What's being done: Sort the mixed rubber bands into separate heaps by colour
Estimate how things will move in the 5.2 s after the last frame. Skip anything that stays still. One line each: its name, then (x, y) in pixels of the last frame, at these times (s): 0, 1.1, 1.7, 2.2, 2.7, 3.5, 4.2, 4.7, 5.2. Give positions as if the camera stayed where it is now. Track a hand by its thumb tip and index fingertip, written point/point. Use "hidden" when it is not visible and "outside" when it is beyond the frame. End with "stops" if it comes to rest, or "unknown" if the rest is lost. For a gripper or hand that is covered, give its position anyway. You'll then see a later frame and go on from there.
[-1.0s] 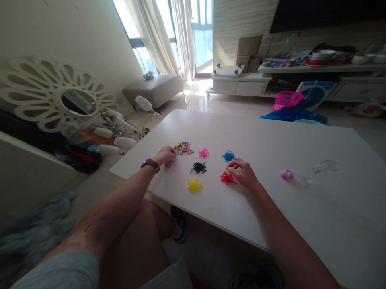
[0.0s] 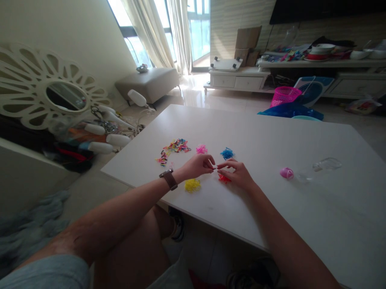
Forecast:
red rubber band: (215, 168) (225, 162) (227, 165) hidden hidden hidden hidden hidden hidden
left hand: (214, 172)/(214, 168) (194, 162)/(198, 163) (199, 167)/(204, 164) (198, 168)/(203, 165) (194, 160)/(198, 158) (170, 156)/(173, 151) (171, 156)/(172, 155) (172, 153)/(174, 152) (174, 156)/(175, 153)
right hand: (218, 171)/(217, 167) (228, 161)/(227, 162) (231, 163)/(230, 164) (235, 170)/(234, 172) (233, 172)/(234, 175) (233, 166)/(232, 168) (230, 166)/(231, 168) stops

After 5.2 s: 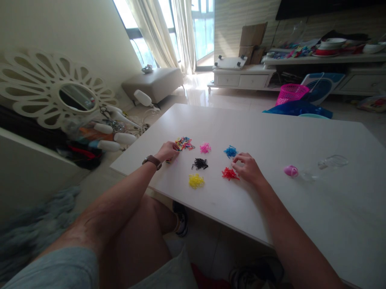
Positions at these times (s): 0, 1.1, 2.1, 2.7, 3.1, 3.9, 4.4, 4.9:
black rubber band: (179, 150) (217, 162) (218, 164) (199, 161) (199, 159) (218, 166) (199, 159) (211, 165)
left hand: (178, 154)/(180, 151) (213, 163)/(213, 164) (213, 165)/(214, 165) (196, 161)/(198, 163) (196, 160)/(197, 161) (212, 166)/(214, 167) (196, 160)/(199, 161) (209, 166)/(210, 165)
right hand: (233, 163)/(234, 166) (224, 169)/(219, 165) (224, 169)/(220, 166) (228, 164)/(225, 164) (228, 164)/(226, 165) (220, 168)/(219, 165) (224, 164)/(223, 164) (220, 168)/(220, 167)

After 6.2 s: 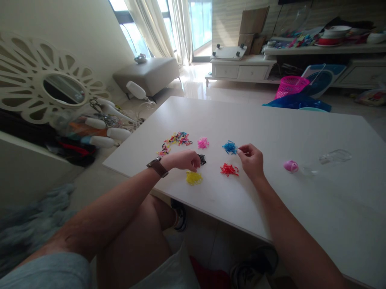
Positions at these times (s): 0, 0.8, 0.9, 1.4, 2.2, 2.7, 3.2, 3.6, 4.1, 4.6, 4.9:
left hand: (194, 171)/(198, 170) (176, 145)/(175, 143) (169, 144)/(168, 143) (169, 150)/(169, 147) (166, 146)/(167, 146) (169, 149)/(166, 146) (168, 147)/(165, 144) (164, 145)/(163, 143) (153, 140)/(150, 138) (153, 133)/(149, 134) (168, 145)/(166, 144)

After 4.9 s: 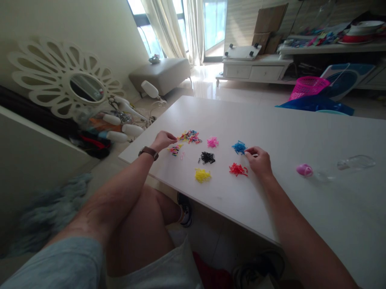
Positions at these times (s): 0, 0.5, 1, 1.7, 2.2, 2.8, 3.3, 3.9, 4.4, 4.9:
yellow rubber band: hidden hidden hidden (188, 140) (196, 162) (202, 171) hidden hidden hidden hidden
red rubber band: hidden hidden hidden (189, 139) (197, 160) hidden hidden (219, 166) (222, 167) (238, 152)
left hand: (179, 142)/(176, 141) (178, 146)/(179, 146) (178, 147)/(179, 146) (191, 142)/(189, 142) (196, 162)/(198, 161) (200, 173)/(202, 171) (203, 171)/(206, 168) (220, 178)/(224, 168) (222, 176)/(226, 163) (210, 140)/(206, 137)
right hand: (246, 152)/(245, 153) (246, 152)/(245, 153) (246, 152)/(245, 153) (245, 152)/(243, 153) (244, 153)/(243, 154) (244, 153)/(243, 154) (243, 153)/(243, 154) (219, 173)/(214, 168) (223, 168)/(222, 171) (240, 152)/(239, 153)

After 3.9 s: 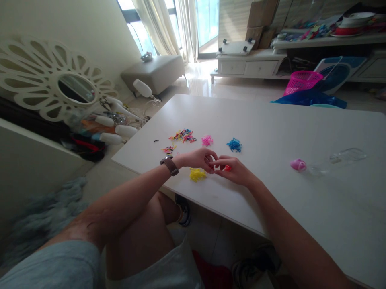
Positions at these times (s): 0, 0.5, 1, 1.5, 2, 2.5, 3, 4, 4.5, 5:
red rubber band: (213, 165) (217, 165) (232, 149) (234, 149) (229, 152) (228, 156) (232, 151) (230, 160) hidden hidden
left hand: (215, 177)/(218, 166) (216, 175)/(221, 161) (204, 138)/(200, 135) (205, 132)/(201, 131) (227, 156)/(227, 151) (229, 158)/(226, 157) (222, 150)/(222, 151) (196, 142)/(195, 143) (183, 144)/(180, 142) (178, 155)/(177, 152)
right hand: (214, 171)/(209, 167) (217, 167)/(216, 169) (234, 149)/(233, 151) (235, 149)/(234, 149) (230, 151)/(231, 152) (228, 155)/(229, 155) (232, 151)/(233, 152) (229, 159)/(231, 160) (232, 155)/(231, 156) (232, 155)/(232, 156)

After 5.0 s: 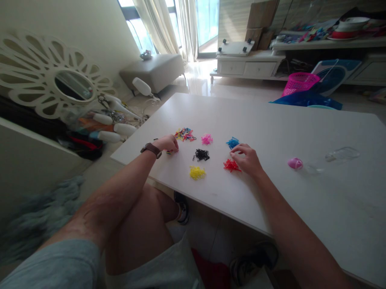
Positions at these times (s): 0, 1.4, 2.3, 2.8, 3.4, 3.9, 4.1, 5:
black rubber band: hidden hidden hidden hidden hidden (196, 141) (195, 143) (215, 148)
left hand: (177, 154)/(177, 151) (173, 146)/(175, 146) (192, 143)/(196, 140) (192, 143)/(195, 141) (191, 144)/(198, 139) (191, 144)/(196, 140) (191, 144)/(195, 144) (211, 149)/(214, 150)

